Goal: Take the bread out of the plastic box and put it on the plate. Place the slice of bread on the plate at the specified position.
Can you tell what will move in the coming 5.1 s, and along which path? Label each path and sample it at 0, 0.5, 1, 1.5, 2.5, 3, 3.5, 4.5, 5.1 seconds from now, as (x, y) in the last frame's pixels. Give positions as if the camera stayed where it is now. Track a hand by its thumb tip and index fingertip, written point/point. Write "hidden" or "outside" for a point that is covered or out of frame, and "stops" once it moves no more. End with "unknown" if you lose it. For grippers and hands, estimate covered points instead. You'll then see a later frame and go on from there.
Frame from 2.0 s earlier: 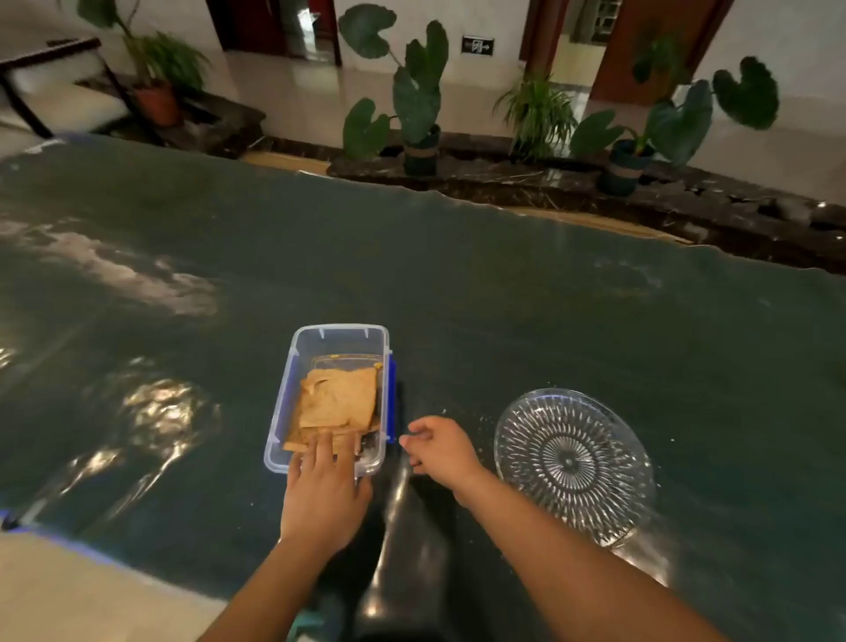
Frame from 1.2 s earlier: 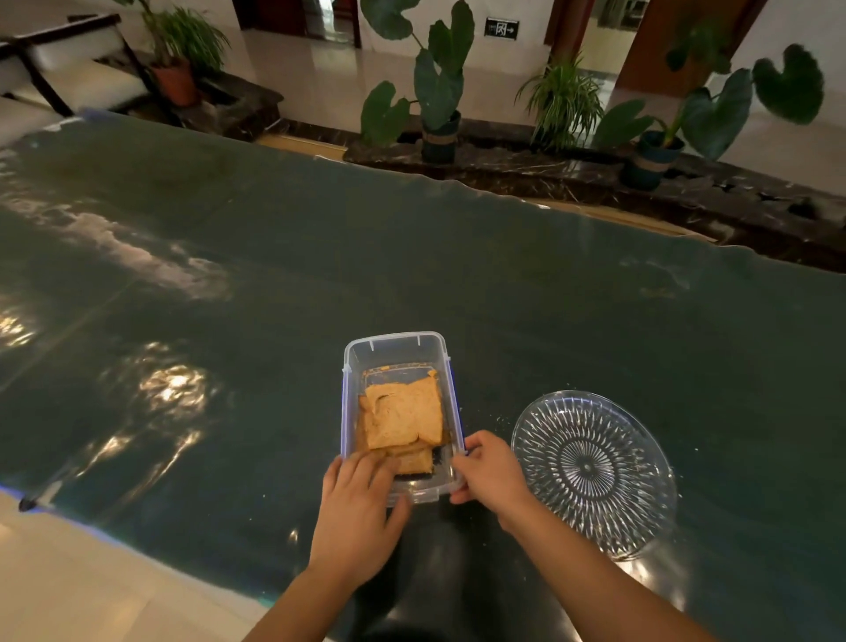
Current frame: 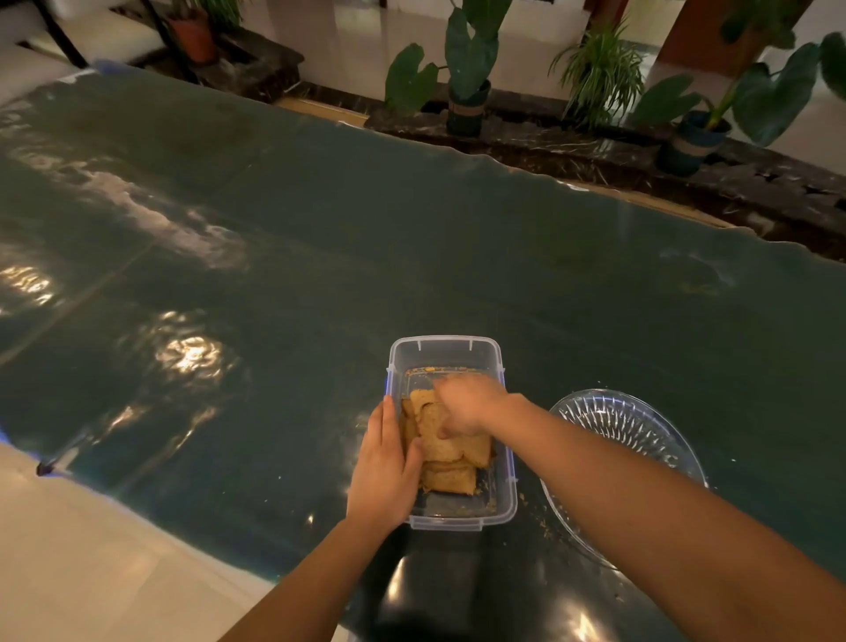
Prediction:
clear plastic box with blue clips: (449, 432) (450, 431) (448, 431) (447, 432) (448, 432) (448, 432) (449, 431) (441, 428) (398, 370)
bread slice with a crack: (447, 429) (457, 441) (579, 415) (634, 478) (630, 457) (630, 457) (630, 457) hidden hidden
bread slice: hidden hidden (531, 368) (575, 441) (585, 429) stops
bread slice: (449, 478) (449, 478) (449, 478) (449, 478) (444, 461) (446, 470) (488, 417) (642, 491) (625, 481)
bread slice: hidden hidden (480, 446) (480, 446) (481, 464) (482, 474) (511, 458) (646, 534) (643, 538)
left hand: (416, 437)/(391, 389) (419, 432)/(391, 390) (419, 432)/(391, 390) (426, 460)/(389, 394) (416, 436)/(388, 392) (420, 434)/(391, 390) (421, 434)/(389, 392) (385, 421)/(399, 379) (347, 361)/(371, 334)
right hand: (440, 434)/(445, 402) (445, 435)/(447, 409) (553, 404)/(569, 377) (620, 465)/(624, 444) (432, 457)/(428, 411) (435, 465)/(442, 435) (481, 412)/(495, 376) (641, 478)/(649, 447) (625, 485)/(643, 448)

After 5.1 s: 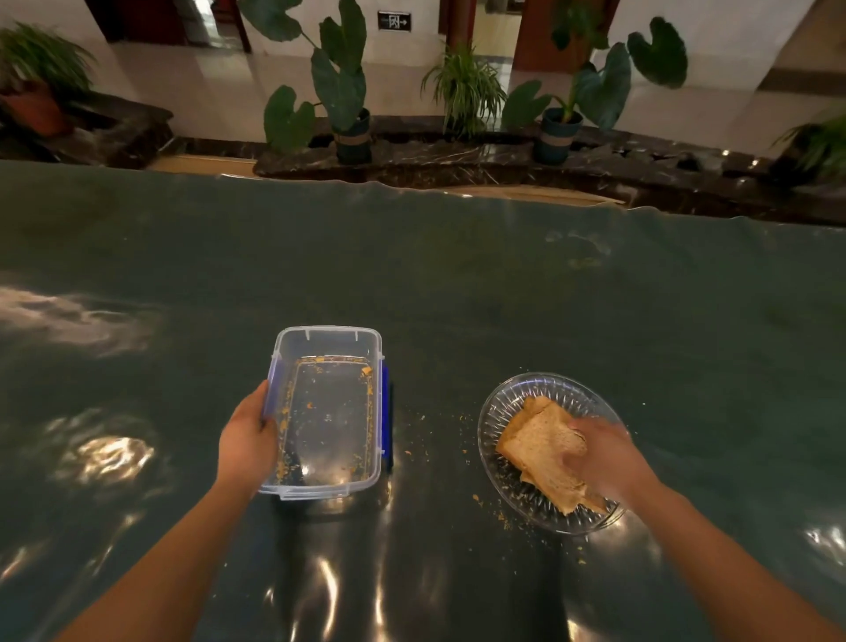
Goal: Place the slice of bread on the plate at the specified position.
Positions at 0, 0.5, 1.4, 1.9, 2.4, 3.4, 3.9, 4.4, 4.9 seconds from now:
bread slice: (550, 454) (546, 452) (553, 457) (555, 472) (550, 466) (560, 441) (551, 454) (537, 447) (535, 432)
bread slice: (587, 498) (603, 492) (637, 481) (642, 484) (632, 479) (631, 442) (642, 454) (654, 435) (678, 406)
left hand: (269, 419)/(288, 384) (290, 437)/(273, 397) (527, 455)/(516, 432) (529, 460)/(520, 433) (542, 442)/(506, 412) (541, 433)/(521, 406) (535, 443)/(517, 423) (514, 436)/(509, 416) (513, 420)/(510, 405)
right hand: (560, 455)/(567, 417) (548, 452)/(564, 413) (584, 459)/(597, 443) (587, 486)/(600, 465) (558, 461)/(573, 436) (572, 449)/(593, 416) (591, 445)/(589, 435) (608, 451)/(615, 424) (619, 451)/(622, 413)

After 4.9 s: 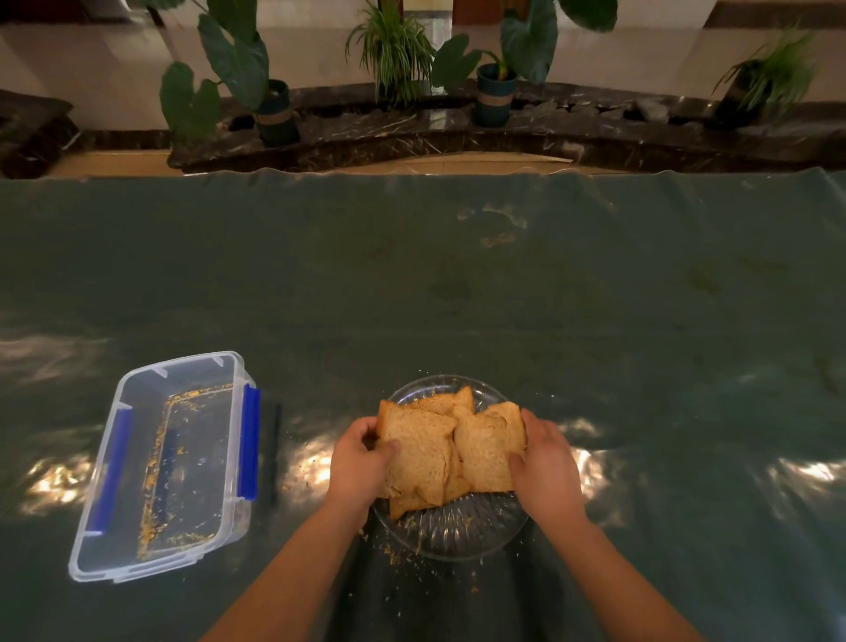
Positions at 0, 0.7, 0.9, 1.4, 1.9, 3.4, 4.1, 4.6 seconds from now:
bread slice with a crack: (490, 449) (487, 449) (488, 449) (495, 437) (501, 464) (498, 438) (495, 435) (492, 436)
bread slice: (415, 454) (392, 476) (392, 476) (381, 472) (384, 475) (433, 495) (456, 491) (456, 491)
bread slice: (444, 483) (421, 460) (421, 460) (421, 460) (421, 460) (421, 460) (416, 436) (409, 437)
left hand: (395, 440)/(391, 423) (380, 470)/(374, 446) (391, 469)/(378, 446) (371, 459)/(362, 442) (375, 464)/(365, 446) (418, 481)/(415, 458) (402, 440)/(387, 432) (395, 442)/(386, 447)
right hand: (515, 459)/(520, 415) (490, 445)/(502, 405) (491, 447)/(499, 415) (461, 456)/(458, 465) (450, 402)/(443, 399) (456, 481)/(462, 476) (511, 446)/(523, 436) (514, 454)/(519, 427)

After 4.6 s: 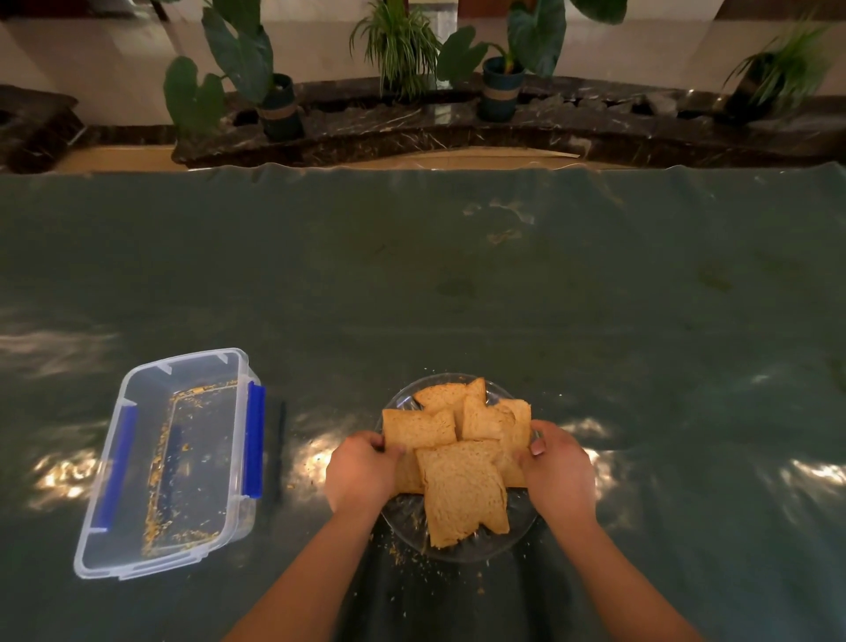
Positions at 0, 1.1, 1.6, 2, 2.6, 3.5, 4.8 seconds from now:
left hand: (401, 441)/(391, 445) (390, 455)/(377, 436) (427, 502)/(419, 476) (401, 472)/(394, 461) (382, 454)/(391, 458) (417, 473)/(430, 434) (416, 407)/(426, 392)
right hand: (522, 454)/(526, 427) (518, 476)/(515, 454) (484, 506)/(490, 491) (512, 477)/(519, 458) (525, 488)/(521, 449) (499, 479)/(485, 434) (474, 409)/(478, 380)

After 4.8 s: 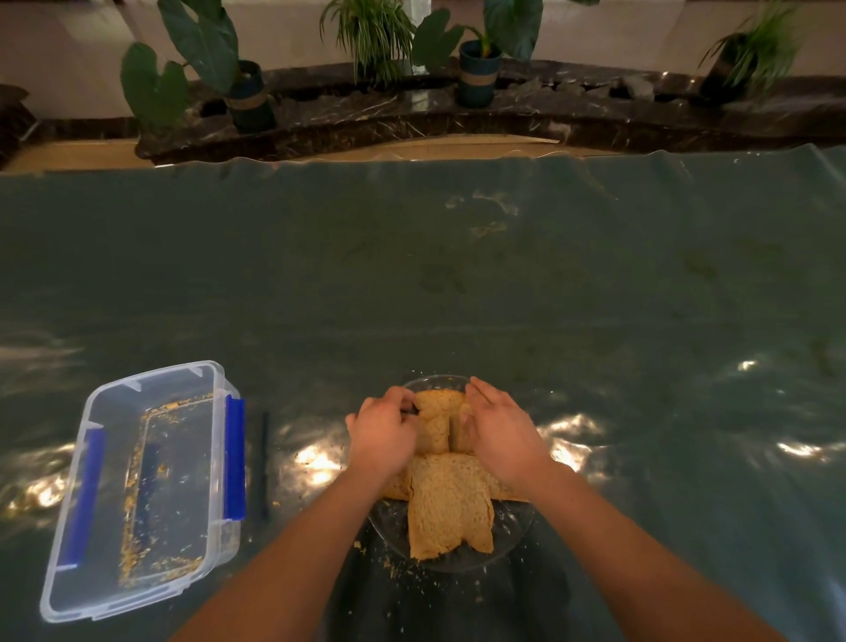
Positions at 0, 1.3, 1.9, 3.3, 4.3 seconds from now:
left hand: (405, 414)/(415, 397) (381, 476)/(384, 448) (380, 481)/(378, 452) (404, 520)/(417, 480) (407, 473)/(397, 427)
right hand: (466, 413)/(468, 381) (521, 457)/(517, 434) (515, 468)/(515, 432) (508, 492)/(497, 463) (490, 454)/(497, 420)

